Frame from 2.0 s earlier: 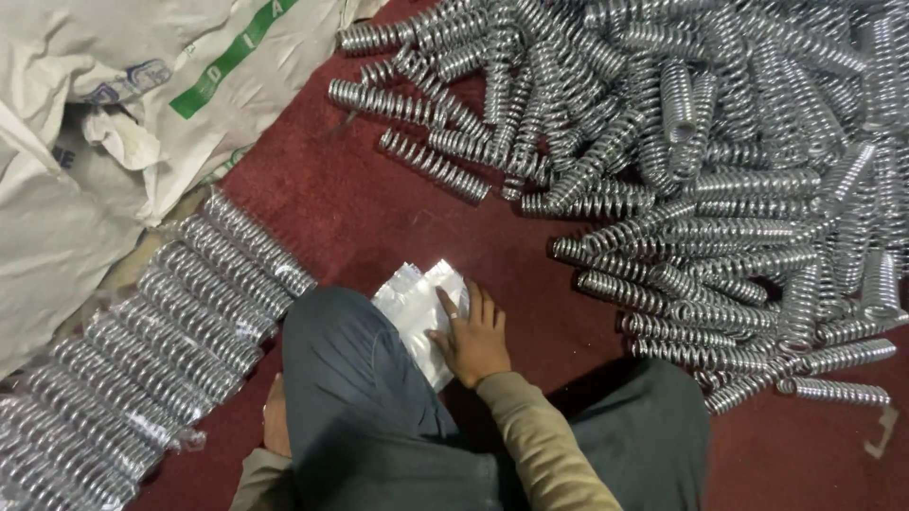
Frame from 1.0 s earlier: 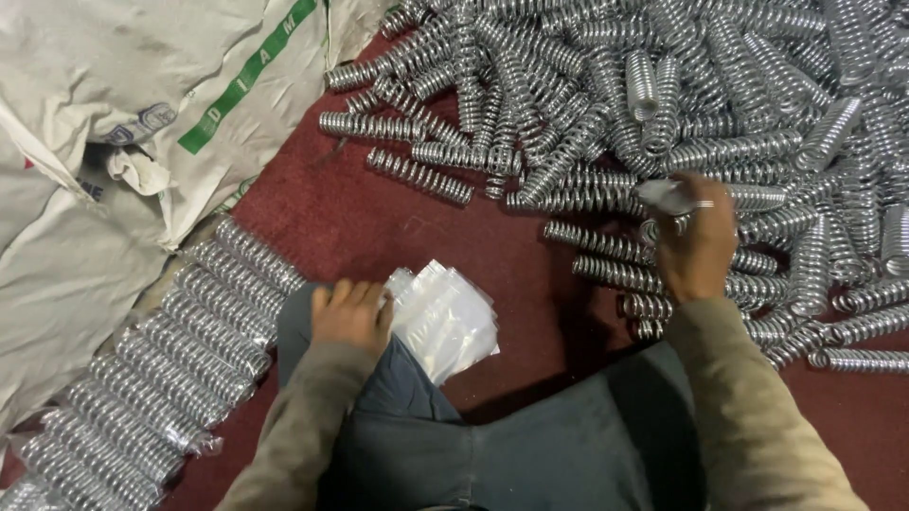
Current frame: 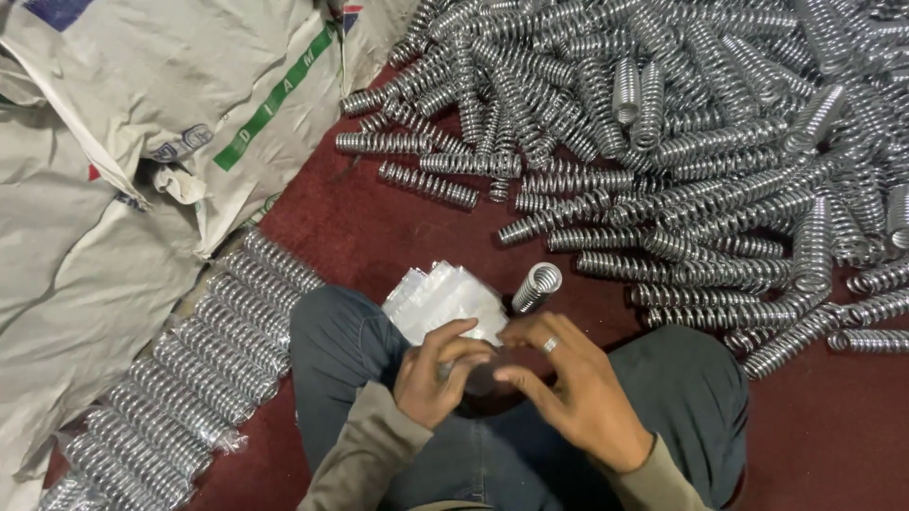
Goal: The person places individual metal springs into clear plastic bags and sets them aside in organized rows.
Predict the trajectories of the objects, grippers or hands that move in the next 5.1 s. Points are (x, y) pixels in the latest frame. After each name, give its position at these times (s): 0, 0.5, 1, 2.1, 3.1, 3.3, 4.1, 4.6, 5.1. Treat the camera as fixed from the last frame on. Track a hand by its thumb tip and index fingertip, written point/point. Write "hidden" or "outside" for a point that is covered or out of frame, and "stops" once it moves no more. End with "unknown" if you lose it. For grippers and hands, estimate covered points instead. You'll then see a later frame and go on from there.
chrome coil spring: (535, 288) (535, 288) (535, 288) (536, 283) (518, 314) (521, 293) (538, 307) (539, 299) (535, 308)
clear plastic bag: (480, 375) (528, 362) (518, 408) (534, 311) (508, 304) (513, 292) (537, 308) (538, 300) (534, 308)
left hand: (473, 357)/(472, 321) (555, 364)/(549, 320) (527, 365)/(525, 365) (519, 295)/(507, 291) (532, 359)/(509, 300) (541, 324)/(528, 284) (565, 300)/(563, 296) (550, 316)/(560, 285) (554, 325)/(546, 280)
right hand: (495, 381)/(501, 340) (555, 375)/(568, 366) (554, 368)/(560, 370) (543, 287)/(548, 290) (524, 320)/(534, 297) (525, 288)/(534, 283) (544, 299)/(544, 286) (536, 317)/(554, 310) (527, 330)/(542, 310)

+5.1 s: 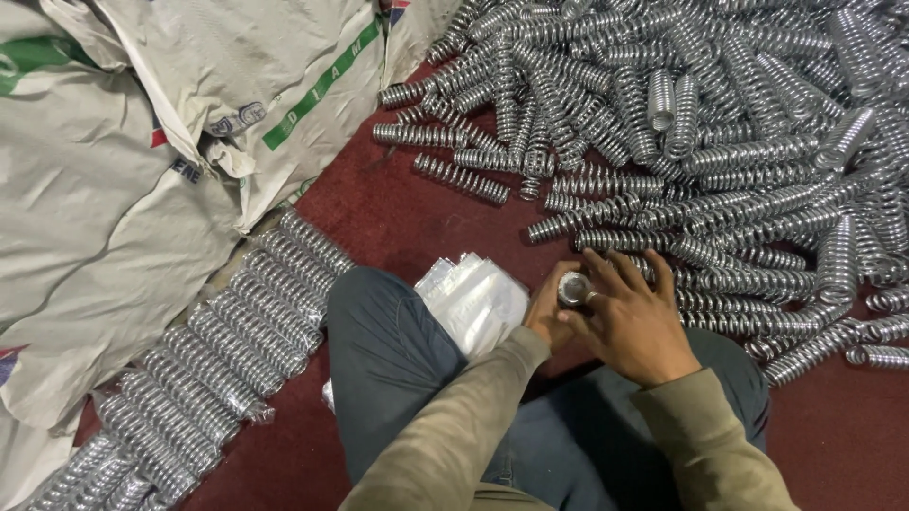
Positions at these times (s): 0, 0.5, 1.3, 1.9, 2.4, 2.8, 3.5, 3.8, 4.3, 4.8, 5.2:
chrome coil spring: (572, 290) (573, 283) (339, 223) stops
clear plastic bag: (572, 290) (573, 283) (339, 223) stops
chrome coil spring: (582, 217) (582, 217) (582, 217) (575, 226) (560, 272) (565, 280) (577, 278) stops
clear plastic bag: hidden hidden hidden hidden (457, 262) (460, 235) (556, 305) (590, 311) (629, 361) (581, 338) (585, 311)
left hand: (585, 310)/(580, 267) (588, 306)/(588, 264) (370, 252)/(363, 239) (438, 229)/(431, 227) (456, 273)/(445, 262) (437, 231)/(441, 216) (547, 300)/(551, 295) (564, 311)/(571, 304) (587, 350)/(598, 346) (556, 295)/(567, 310) (558, 267)/(556, 274)
right hand: (565, 310)/(578, 293) (554, 296)/(574, 282) (550, 350)/(551, 324) (565, 265)/(552, 263) (549, 280)/(562, 277) (533, 296)/(558, 273) (572, 283)/(593, 246) (570, 329)/(582, 310) (620, 336)/(622, 338) (607, 316)/(602, 323) (585, 268)/(581, 273)

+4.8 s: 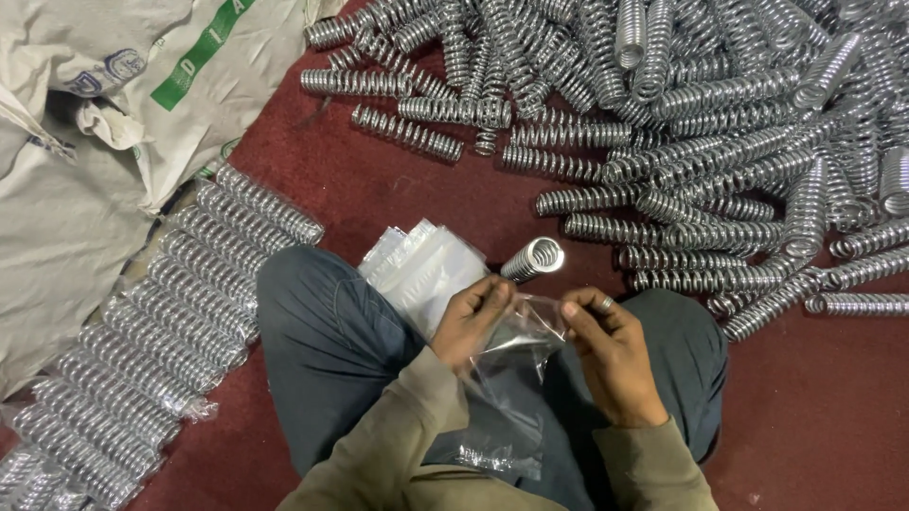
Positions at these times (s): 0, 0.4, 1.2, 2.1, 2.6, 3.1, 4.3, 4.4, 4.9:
chrome coil spring: (531, 261) (531, 261) (511, 250) (493, 285) (288, 184) stops
clear plastic bag: (508, 380) (536, 312) (511, 239) (492, 286) (289, 184) stops
chrome coil spring: (682, 214) (682, 214) (682, 214) (682, 214) (682, 214) (681, 221) (537, 302) (564, 306) (535, 310)
chrome coil spring: (724, 234) (724, 234) (724, 234) (724, 234) (724, 234) (742, 242) (578, 384) (589, 398) (581, 361)
left hand: (506, 282)/(519, 297) (515, 240)/(514, 247) (533, 282)/(503, 260) (497, 286)/(508, 273) (344, 253)/(326, 189) (347, 235)/(315, 177) (576, 361)/(610, 336) (595, 398)/(624, 342) (583, 345)/(589, 321)
right hand: (562, 305)/(557, 312) (542, 243)/(538, 247) (511, 323)/(529, 262) (553, 315)/(557, 279) (694, 258)/(707, 207) (695, 232)/(723, 202) (621, 422)/(624, 354) (605, 441)/(578, 359) (589, 389)/(582, 385)

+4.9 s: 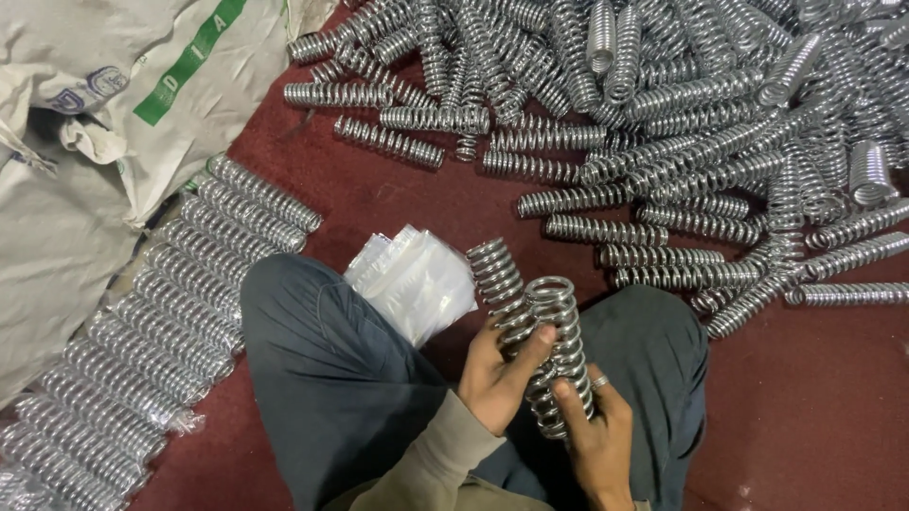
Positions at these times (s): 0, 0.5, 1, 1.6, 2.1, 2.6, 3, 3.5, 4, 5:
chrome coil spring: (504, 301) (480, 327) (513, 260) (515, 258) (515, 258) (515, 258) (522, 262) (490, 247) (505, 274) (274, 167)
chrome coil spring: (560, 355) (688, 210) (716, 171) stops
clear plastic bag: hidden hidden (416, 250) (494, 319) (529, 415) (527, 284) (517, 262) (498, 255) (511, 283) (278, 172)
left hand: (549, 331)/(557, 310) (501, 303)/(498, 311) (405, 256)/(395, 245) (473, 288)/(482, 249) (488, 320)/(515, 345) (485, 259)/(484, 258) (507, 293)/(491, 252) (510, 315)/(488, 261) (551, 294)/(555, 284) (340, 203)/(312, 174)
right hand: (563, 379)/(557, 376) (595, 288)/(641, 234) (482, 279)/(489, 256) (520, 276)/(517, 279) (548, 328)/(550, 343) (523, 255)/(518, 259) (518, 289)/(525, 260) (519, 285)/(504, 273) (543, 292)/(550, 258) (663, 227)/(691, 220)

